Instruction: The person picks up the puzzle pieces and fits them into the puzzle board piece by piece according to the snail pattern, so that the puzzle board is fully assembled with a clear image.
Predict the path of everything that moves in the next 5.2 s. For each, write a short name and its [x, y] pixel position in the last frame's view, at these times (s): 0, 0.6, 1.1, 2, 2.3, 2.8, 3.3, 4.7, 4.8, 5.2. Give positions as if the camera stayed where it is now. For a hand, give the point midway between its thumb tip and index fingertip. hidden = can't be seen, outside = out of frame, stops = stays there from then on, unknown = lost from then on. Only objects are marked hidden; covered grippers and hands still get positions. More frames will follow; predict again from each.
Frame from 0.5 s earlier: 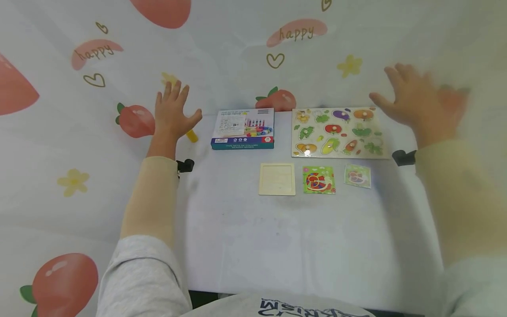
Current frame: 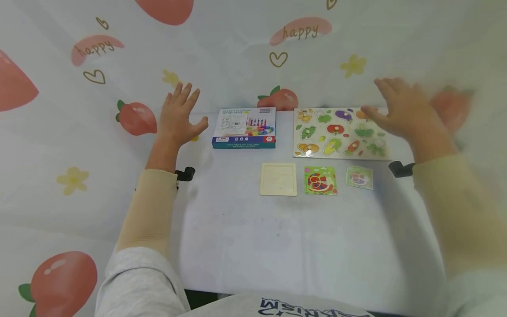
left hand: [198, 102] [214, 118] [224, 131] [241, 150] [248, 158] [255, 168] [259, 177] stops
right hand: [371, 92] [348, 110] [338, 123] [323, 147] [317, 154] [308, 160] [304, 167] [310, 171] stops

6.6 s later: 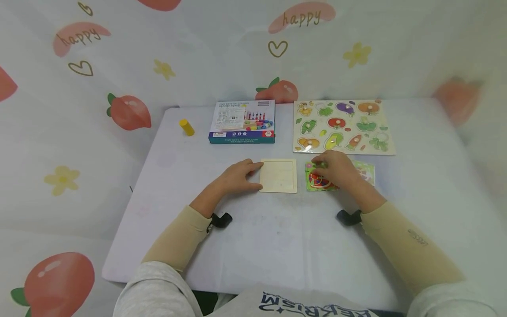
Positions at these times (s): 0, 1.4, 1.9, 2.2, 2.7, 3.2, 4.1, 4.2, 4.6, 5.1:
green corner puzzle piece with pink flower: [309, 166] [310, 161] [304, 156] [296, 153] [282, 153] [272, 155] [267, 163] stops
right hand: [311, 167] [312, 163] [306, 157] [298, 155] [284, 155] [273, 157] [267, 163] stops

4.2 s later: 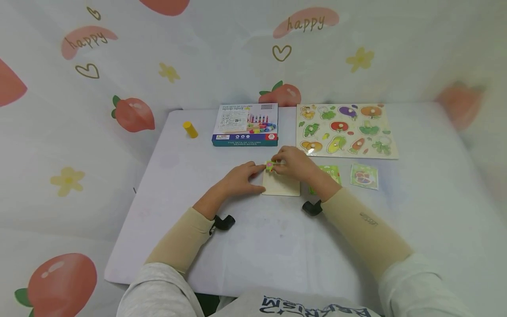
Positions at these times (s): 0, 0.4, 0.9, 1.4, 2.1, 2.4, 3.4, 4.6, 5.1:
right hand: [270, 167] [270, 168] [270, 170] [270, 170] [272, 166] [273, 163] [291, 151] [327, 153] [327, 162]

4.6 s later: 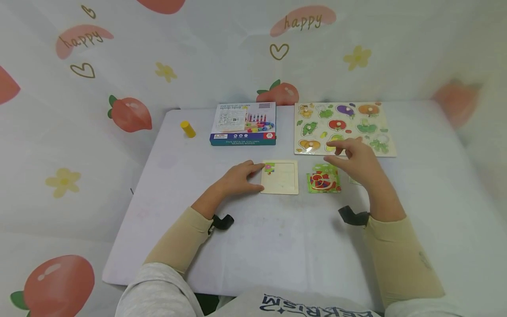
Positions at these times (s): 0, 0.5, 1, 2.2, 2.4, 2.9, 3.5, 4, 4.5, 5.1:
green edge puzzle piece with tabs: [321, 167] [321, 167] [321, 167] [321, 168] [321, 168] [320, 167] [323, 165] [322, 156] [315, 149] [300, 146]
right hand: [325, 152] [326, 161] [322, 169] [322, 170] [322, 169] [322, 169] [323, 167] [323, 158] [317, 151] [300, 148]

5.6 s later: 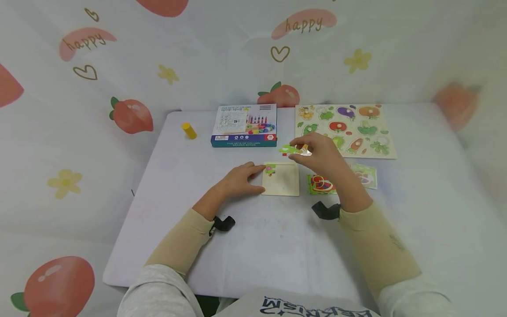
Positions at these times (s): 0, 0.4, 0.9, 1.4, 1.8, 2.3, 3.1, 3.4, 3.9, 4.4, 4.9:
green edge puzzle piece with tabs: [288, 150] [283, 155] [279, 163] [279, 167] stops
right hand: [289, 152] [282, 157] [278, 163] [279, 168] [278, 169] [280, 171] [279, 171] [279, 170] [278, 167] [283, 161] [293, 154]

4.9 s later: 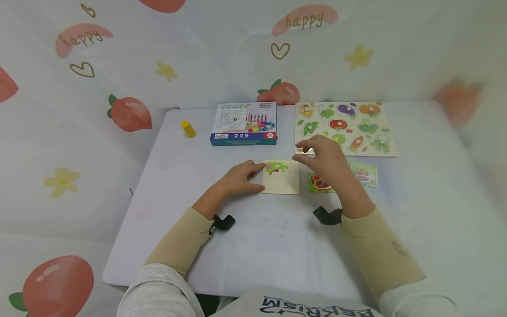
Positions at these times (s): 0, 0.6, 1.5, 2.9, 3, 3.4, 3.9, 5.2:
light green corner puzzle piece: [333, 168] [333, 168] [334, 167] [333, 165] [331, 163] [322, 157] [302, 157] [291, 167]
right hand: [293, 152] [318, 151] [332, 167] [332, 165] [330, 164] [321, 158] [302, 158] [290, 168]

